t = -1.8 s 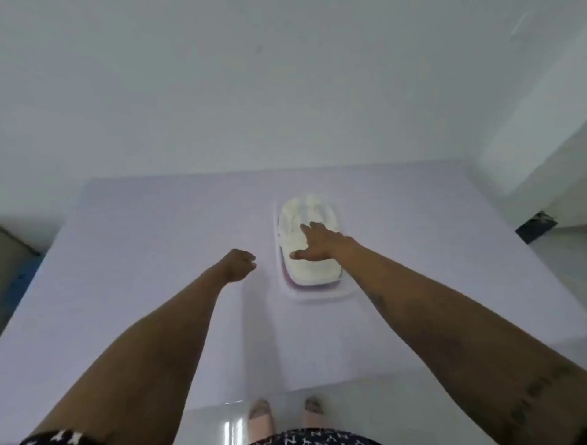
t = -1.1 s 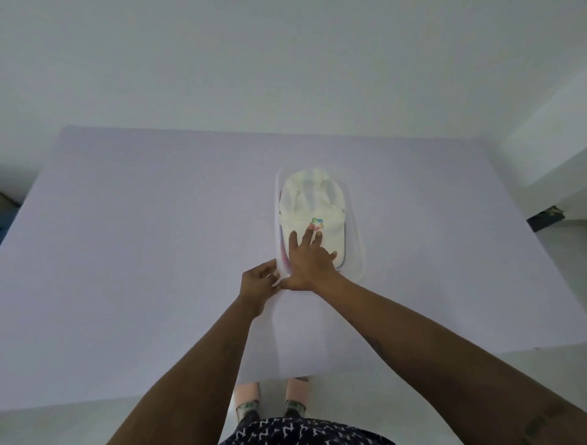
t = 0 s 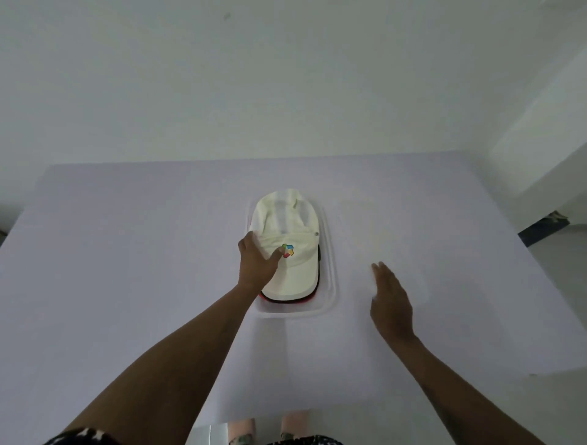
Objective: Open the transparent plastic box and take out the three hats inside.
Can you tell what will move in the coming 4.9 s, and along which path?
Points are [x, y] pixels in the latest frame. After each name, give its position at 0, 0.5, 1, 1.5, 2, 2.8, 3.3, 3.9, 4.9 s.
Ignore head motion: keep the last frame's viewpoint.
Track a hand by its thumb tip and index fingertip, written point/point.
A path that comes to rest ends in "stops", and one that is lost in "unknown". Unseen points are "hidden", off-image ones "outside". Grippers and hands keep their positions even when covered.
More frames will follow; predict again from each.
white cap with colorful logo: [288, 244] [290, 244] [290, 244] [242, 214] [166, 278] [192, 282] stops
dark blue cap with maroon brim: hidden hidden hidden [269, 267] [269, 267] [263, 247] [285, 247] [168, 213] [87, 319]
left hand: [286, 250]/[258, 234] [295, 246]/[253, 232] [272, 234]/[263, 234] [211, 191]/[209, 203] [142, 255]/[134, 268] [231, 221]/[228, 221] [267, 236]/[268, 233] [148, 195]/[151, 191] [41, 299]/[37, 293]
right hand: [379, 304]/[375, 271] [360, 321]/[362, 289] [303, 235]/[307, 225] [267, 186]/[267, 185] [185, 244]/[184, 246] [275, 217]/[280, 208] [307, 233]/[311, 226] [203, 178]/[205, 171] [118, 269]/[118, 265]

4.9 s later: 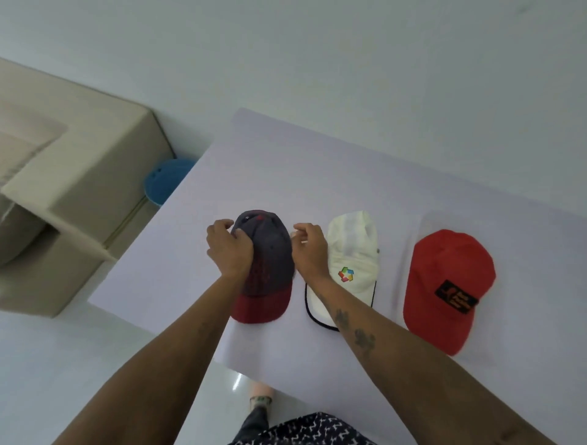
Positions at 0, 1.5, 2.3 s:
red cap with black patch: [449, 289] [460, 214] [307, 178]
left hand: [237, 231]/[233, 224] [456, 191]/[440, 170] [278, 162]/[286, 154]
right hand: [298, 233]/[296, 228] [497, 192]/[511, 185] [320, 156]/[329, 157]

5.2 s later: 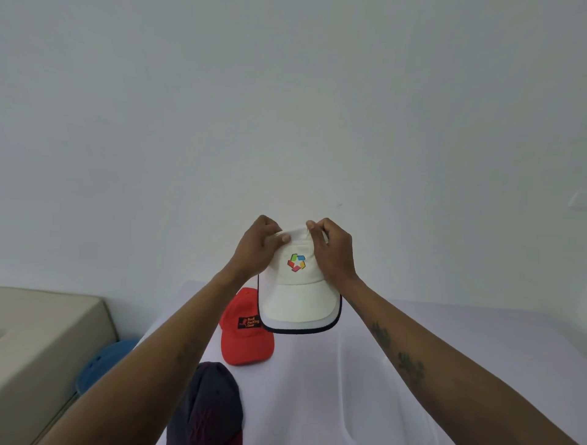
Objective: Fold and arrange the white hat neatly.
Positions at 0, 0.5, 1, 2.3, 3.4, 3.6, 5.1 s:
white cap with colorful logo: [297, 278] [290, 278] [286, 276] [307, 237] [293, 219] [296, 222] [281, 206]
left hand: [288, 232]/[283, 243] [288, 220]/[274, 252] [287, 212]/[289, 236] [299, 262]/[277, 208] [276, 248]/[274, 220] [280, 253]/[259, 218] [283, 220]/[273, 202]
right hand: [311, 222]/[315, 238] [294, 223]/[305, 252] [291, 211]/[289, 230] [337, 193]/[345, 220] [289, 249]/[278, 216] [277, 246]/[270, 216] [291, 227]/[295, 203]

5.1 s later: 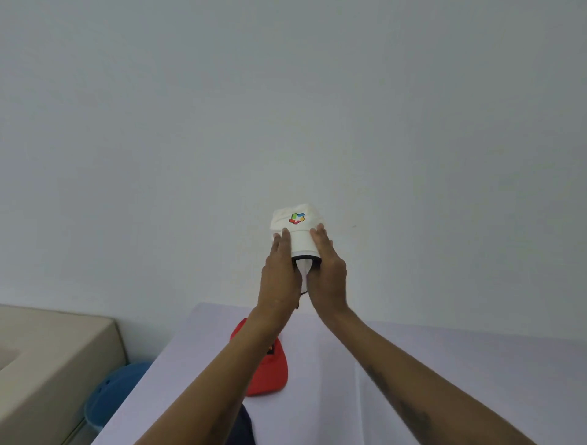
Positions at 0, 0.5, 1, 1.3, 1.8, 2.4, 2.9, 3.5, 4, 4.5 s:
white cap with colorful logo: [298, 232] [296, 227] [300, 236] [300, 227] [302, 237] [305, 255] [267, 293] [294, 365] [306, 425] [311, 425]
left hand: [301, 247]/[290, 228] [301, 252]/[301, 218] [288, 257]/[298, 228] [310, 253]/[313, 226] [300, 256]/[309, 232] [306, 258]/[284, 211] [273, 261]/[264, 262] [274, 340]/[271, 338] [290, 397]/[288, 396] [297, 401]/[293, 388]
right hand: [308, 253]/[312, 229] [315, 257]/[321, 225] [323, 257]/[326, 223] [310, 253]/[316, 230] [318, 252]/[323, 222] [330, 260]/[325, 229] [338, 287]/[307, 266] [300, 344]/[300, 339] [317, 405]/[317, 401] [328, 404]/[318, 387]

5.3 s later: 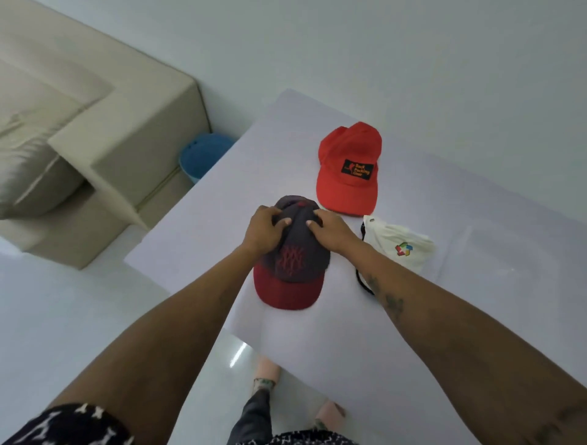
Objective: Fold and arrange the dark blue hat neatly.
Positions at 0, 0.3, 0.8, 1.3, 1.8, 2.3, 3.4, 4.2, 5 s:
dark blue cap with maroon brim: [293, 253] [293, 228] [349, 89] [375, 86] [371, 58] [401, 32] outside outside outside
left hand: [287, 218]/[282, 224] [286, 192]/[282, 200] outside outside outside outside [306, 5]/outside outside outside
right hand: [308, 223]/[310, 222] [312, 189]/[311, 196] outside outside outside outside outside outside outside

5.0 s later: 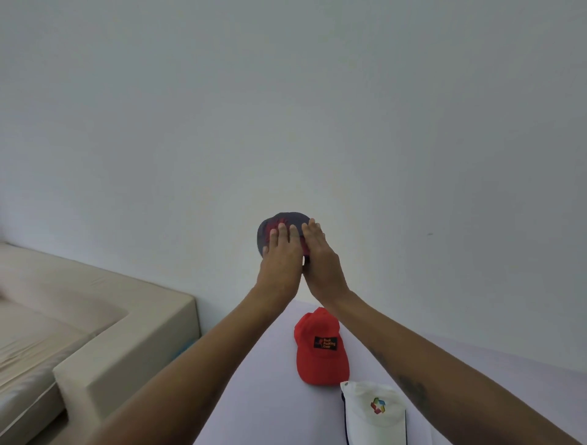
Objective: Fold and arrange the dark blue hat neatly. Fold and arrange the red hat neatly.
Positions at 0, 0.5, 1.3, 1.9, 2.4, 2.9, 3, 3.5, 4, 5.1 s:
dark blue cap with maroon brim: [285, 233] [296, 242] [292, 238] [308, 273] [287, 304] [275, 373] [277, 387] [282, 412] [285, 424] [285, 424]
red cap with black patch: [321, 348] [321, 348] [321, 348] [321, 348] [321, 348] [321, 348] [321, 348] [321, 348] [321, 348] [312, 260]
left hand: [294, 254]/[288, 219] [294, 257]/[286, 224] [292, 286]/[309, 244] [274, 228]/[275, 239] [276, 253]/[276, 260] [263, 326]/[264, 335] [263, 342]/[265, 349] [268, 386]/[269, 393] [257, 371]/[257, 380] [307, 258]/[304, 265]
right hand: [301, 253]/[305, 223] [322, 252]/[312, 216] [314, 208]/[317, 221] [311, 242]/[307, 228] [293, 264]/[289, 266] [294, 335]/[293, 340] [297, 351]/[292, 354] [302, 379]/[293, 381] [302, 350]/[300, 355] [323, 260]/[331, 270]

